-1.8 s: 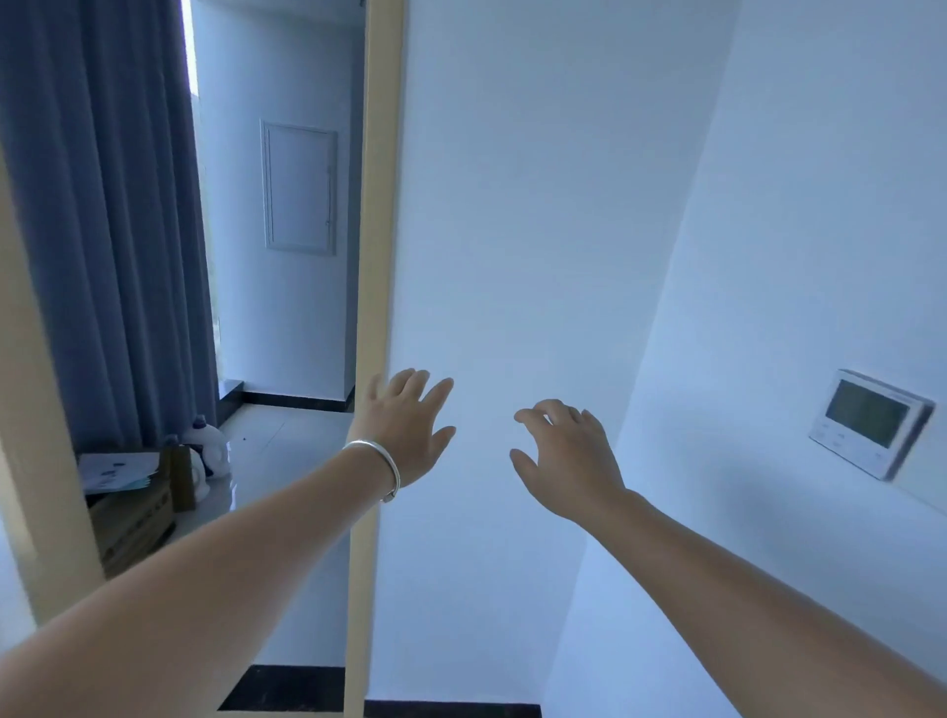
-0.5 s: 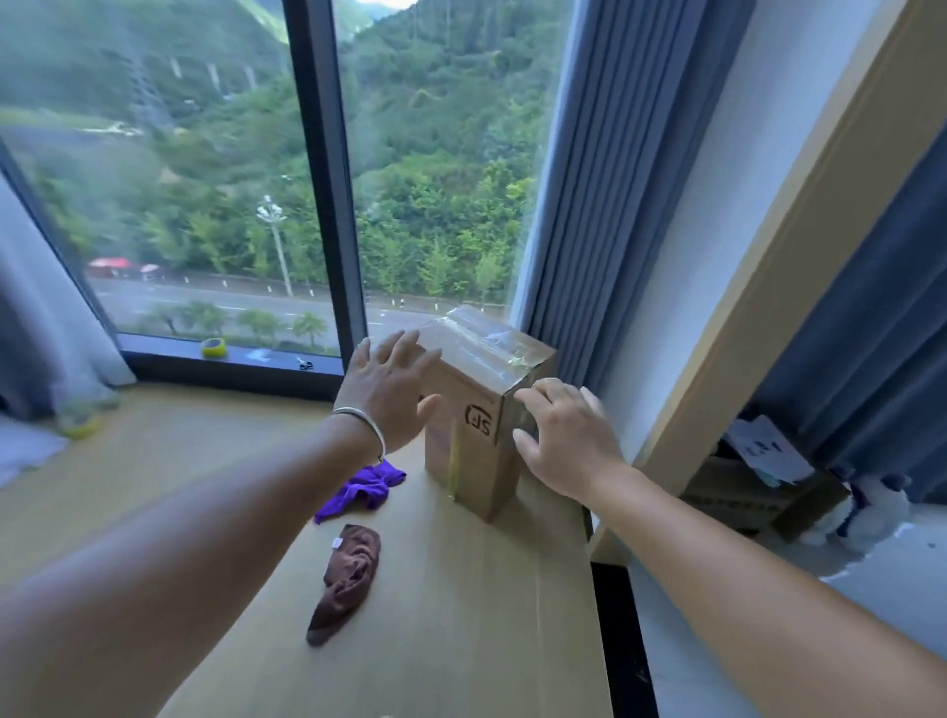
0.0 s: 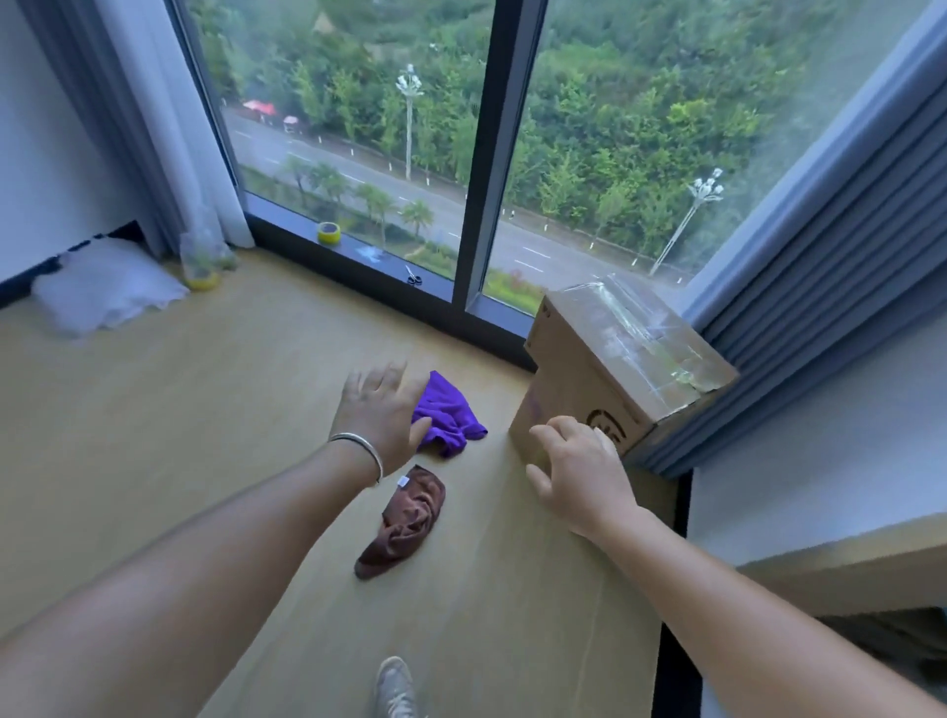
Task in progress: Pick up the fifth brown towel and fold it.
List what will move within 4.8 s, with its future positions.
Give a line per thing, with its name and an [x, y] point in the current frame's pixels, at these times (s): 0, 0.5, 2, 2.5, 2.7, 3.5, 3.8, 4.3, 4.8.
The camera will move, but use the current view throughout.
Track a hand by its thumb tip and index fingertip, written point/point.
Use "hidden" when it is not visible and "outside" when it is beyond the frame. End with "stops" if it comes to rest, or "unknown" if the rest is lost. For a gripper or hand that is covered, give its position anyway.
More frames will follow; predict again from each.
brown towel: [404, 521] [404, 521] [409, 529] [401, 512] [391, 504] [390, 494] [389, 495] [373, 493] [341, 449]
left hand: [429, 414]/[425, 367] [397, 420]/[385, 395] [404, 494]/[401, 490] [389, 482]/[387, 477] [380, 474]/[376, 468] [384, 450]/[386, 452] [380, 446]/[382, 448] [339, 447]/[343, 449] [287, 432]/[292, 434]
right hand: [531, 462]/[531, 425] [470, 434]/[469, 416] [416, 474]/[413, 472] [405, 460]/[404, 458] [398, 453]/[395, 450] [387, 449]/[386, 442] [391, 455]/[389, 451] [400, 467]/[395, 469] [381, 436]/[384, 434]

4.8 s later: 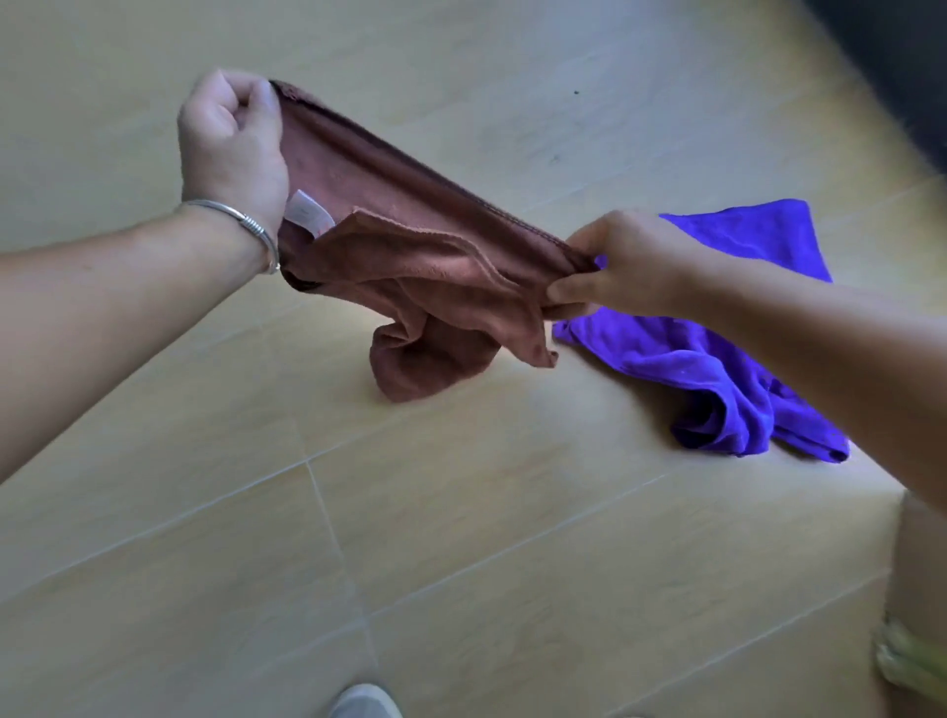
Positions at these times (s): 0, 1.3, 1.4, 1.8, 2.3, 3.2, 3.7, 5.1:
brown towel: [422, 259] hidden hidden hidden outside [315, 639] [326, 620] [153, 536]

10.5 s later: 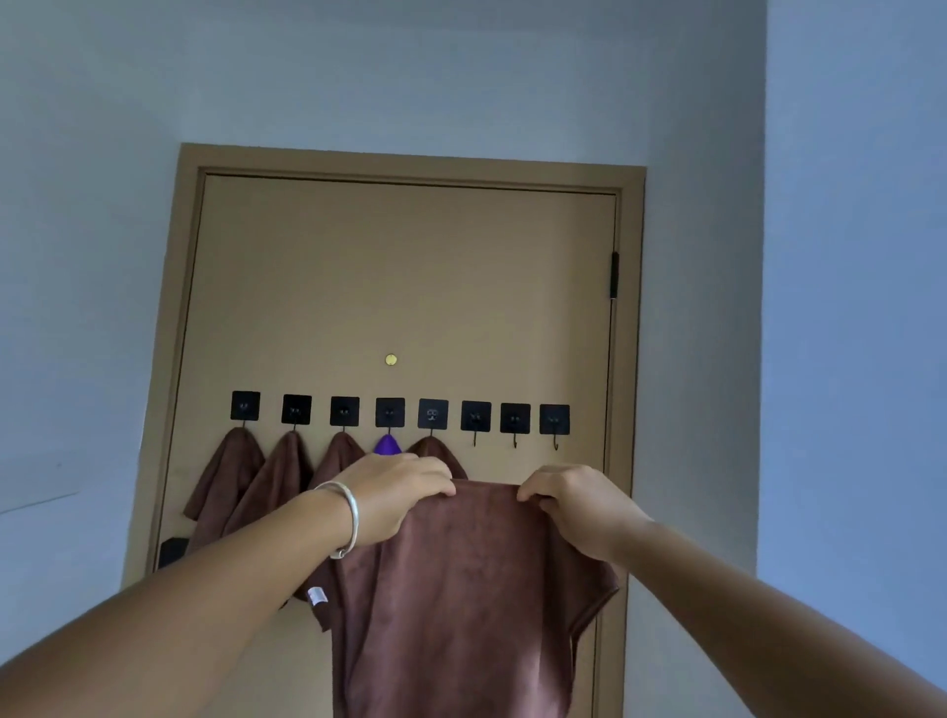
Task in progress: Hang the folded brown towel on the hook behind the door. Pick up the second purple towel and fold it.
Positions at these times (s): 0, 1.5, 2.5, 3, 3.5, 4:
brown towel: [459, 600] [474, 513] [476, 531] [499, 510] [499, 510] hidden
left hand: [410, 487]/[458, 481] [446, 449]/[459, 450] [460, 476]/[471, 444] [480, 514]/[483, 478] [525, 537]/[539, 494] outside/[608, 686]
right hand: [550, 496]/[515, 498] [494, 470]/[491, 463] [487, 504]/[486, 484] [493, 515]/[505, 481] [532, 544]/[559, 516] outside

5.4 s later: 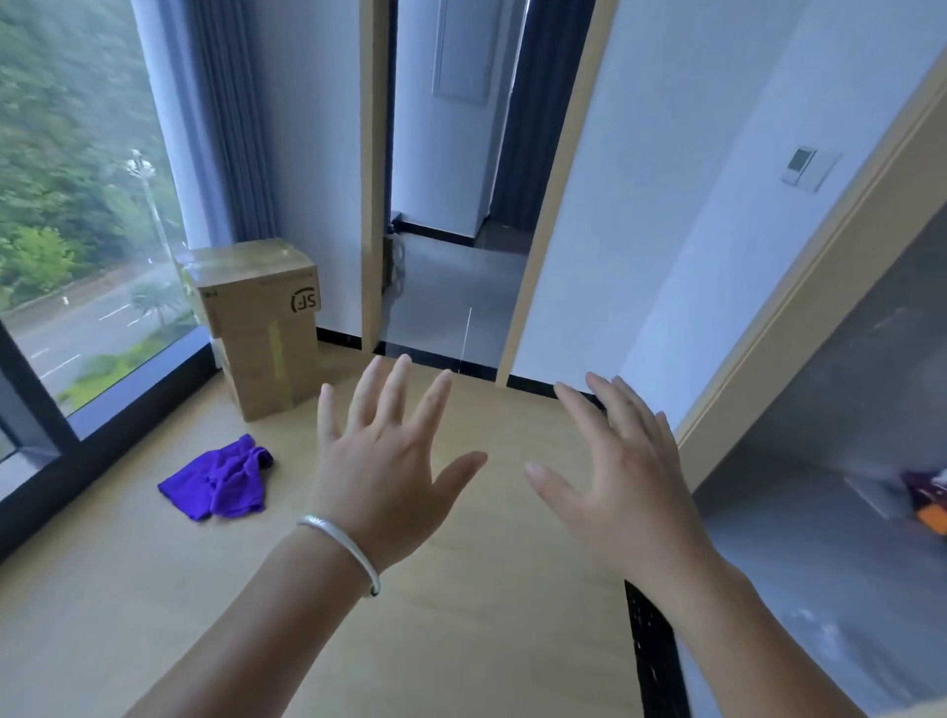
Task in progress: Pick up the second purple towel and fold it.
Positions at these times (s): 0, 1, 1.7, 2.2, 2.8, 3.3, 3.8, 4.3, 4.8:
left hand: [483, 448]/[444, 363] [573, 235]/[555, 201] [526, 191]/[508, 169] [429, 166]/[402, 153] [354, 180]/[320, 175] [317, 211]/[288, 213] [254, 281]/[225, 293] [247, 404]/[225, 417] [217, 497]/[209, 507]
right hand: [530, 460]/[557, 383] [594, 242]/[606, 223] [537, 199]/[543, 183] [440, 172]/[433, 158] [360, 182]/[338, 170] [316, 202]/[291, 193] [258, 265]/[233, 263] [244, 388]/[226, 392] [216, 468]/[214, 471]

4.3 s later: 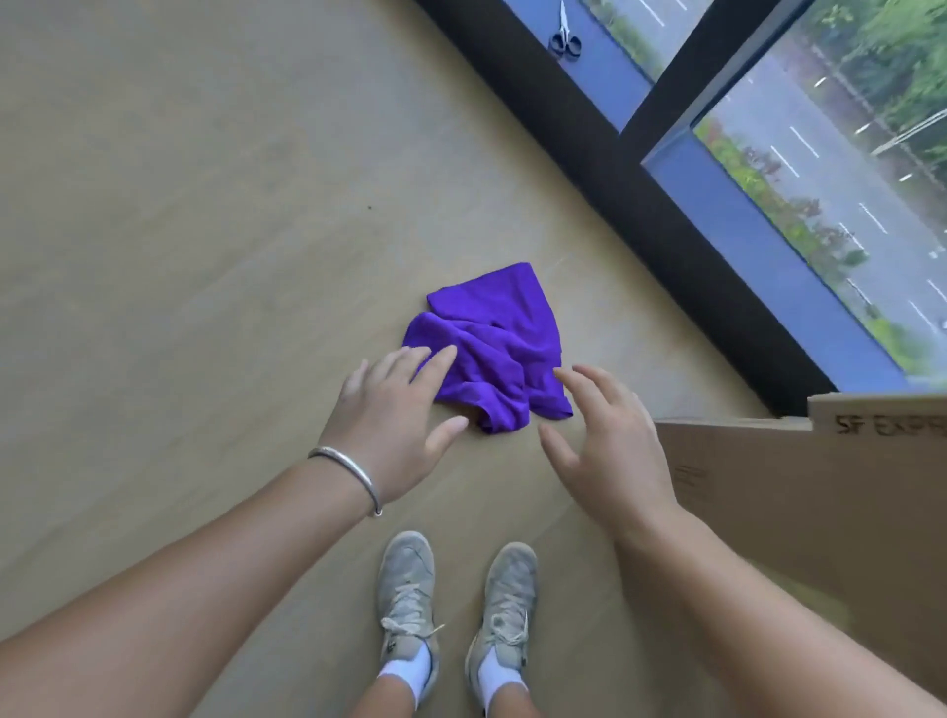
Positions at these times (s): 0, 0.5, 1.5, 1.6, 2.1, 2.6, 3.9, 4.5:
purple towel: [476, 370] [464, 367] [439, 378] [441, 378] [455, 392] [449, 370] [445, 359] [432, 299]
left hand: [462, 412]/[449, 340] [441, 325]/[436, 312] [380, 322]/[380, 328] [380, 331]/[387, 332] [428, 344]/[427, 324] [368, 327]/[368, 313] [419, 324]/[425, 329] [392, 368]/[370, 364]
right hand: [543, 425]/[556, 372] [503, 340]/[504, 338] [527, 302]/[525, 283] [491, 327]/[488, 302] [426, 352]/[423, 331] [499, 328]/[493, 328] [446, 318]/[446, 308] [453, 215]/[457, 251]

